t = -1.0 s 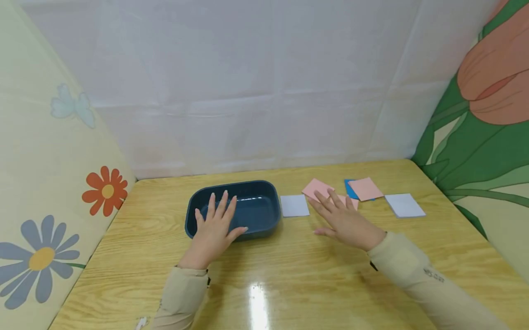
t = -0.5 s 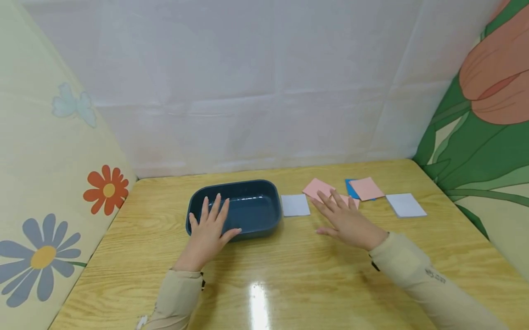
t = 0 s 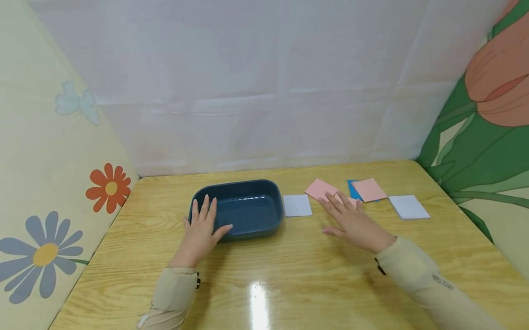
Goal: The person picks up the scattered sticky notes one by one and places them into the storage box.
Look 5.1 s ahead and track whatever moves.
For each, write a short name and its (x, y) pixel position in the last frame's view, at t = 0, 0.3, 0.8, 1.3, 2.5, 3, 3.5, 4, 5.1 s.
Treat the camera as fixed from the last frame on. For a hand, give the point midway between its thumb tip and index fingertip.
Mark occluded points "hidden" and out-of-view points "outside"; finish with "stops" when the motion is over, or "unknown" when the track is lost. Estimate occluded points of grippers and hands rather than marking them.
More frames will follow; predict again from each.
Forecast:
left hand: (223, 214) (213, 211) (203, 212) (191, 212) stops
right hand: (325, 216) (329, 216) (335, 217) (339, 218) (347, 217) (352, 210) (351, 208) (348, 208) (351, 214)

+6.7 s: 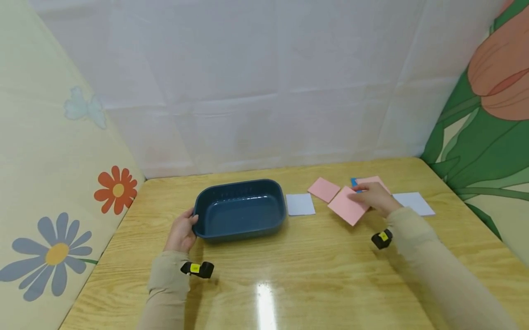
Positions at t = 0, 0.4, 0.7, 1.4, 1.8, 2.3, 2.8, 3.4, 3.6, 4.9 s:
pink sticky note pad: (350, 205) (346, 205) (338, 204) (326, 207) (319, 205) (310, 204) (302, 204) (287, 202) (282, 201) (261, 199)
right hand: (355, 193) (349, 191) (341, 190) (328, 192) (320, 190) (311, 191) (302, 190) (289, 188) (286, 188) (266, 187)

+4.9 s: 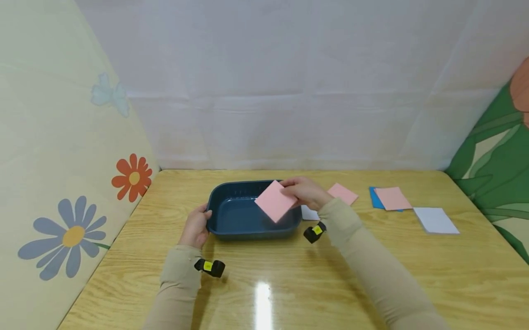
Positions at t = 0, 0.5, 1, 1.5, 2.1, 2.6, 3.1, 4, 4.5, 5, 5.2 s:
pink sticky note pad: (276, 201) (266, 202) (264, 205) (265, 209) (266, 210) (269, 214) stops
right hand: (282, 188) (273, 191) (270, 196) (271, 199) (278, 197) (281, 196) (288, 194) (306, 191) (312, 190) stops

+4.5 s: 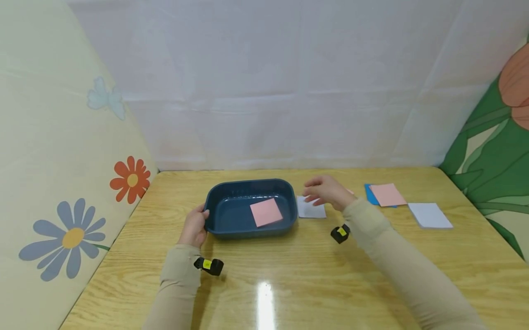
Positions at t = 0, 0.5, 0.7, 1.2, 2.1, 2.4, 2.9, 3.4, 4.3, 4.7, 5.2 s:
pale lavender sticky note pad: (312, 207) (312, 207) (312, 207) (312, 207) (312, 207) (312, 207) (309, 207) (309, 207) (314, 213) (318, 212) (322, 208)
right hand: (308, 188) (310, 189) (309, 191) (309, 195) (308, 206) (307, 208) (307, 208) (305, 208) (311, 215) (316, 209) unknown

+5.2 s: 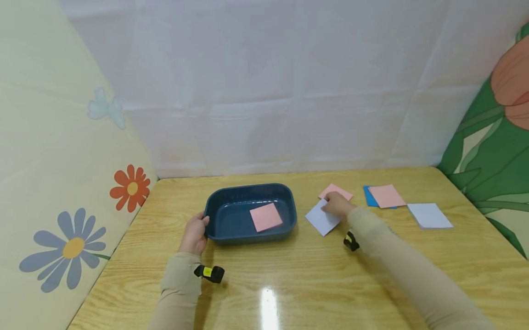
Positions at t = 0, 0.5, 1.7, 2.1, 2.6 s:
pale lavender sticky note pad: (322, 212) (326, 207) (321, 198) (315, 197) (303, 197)

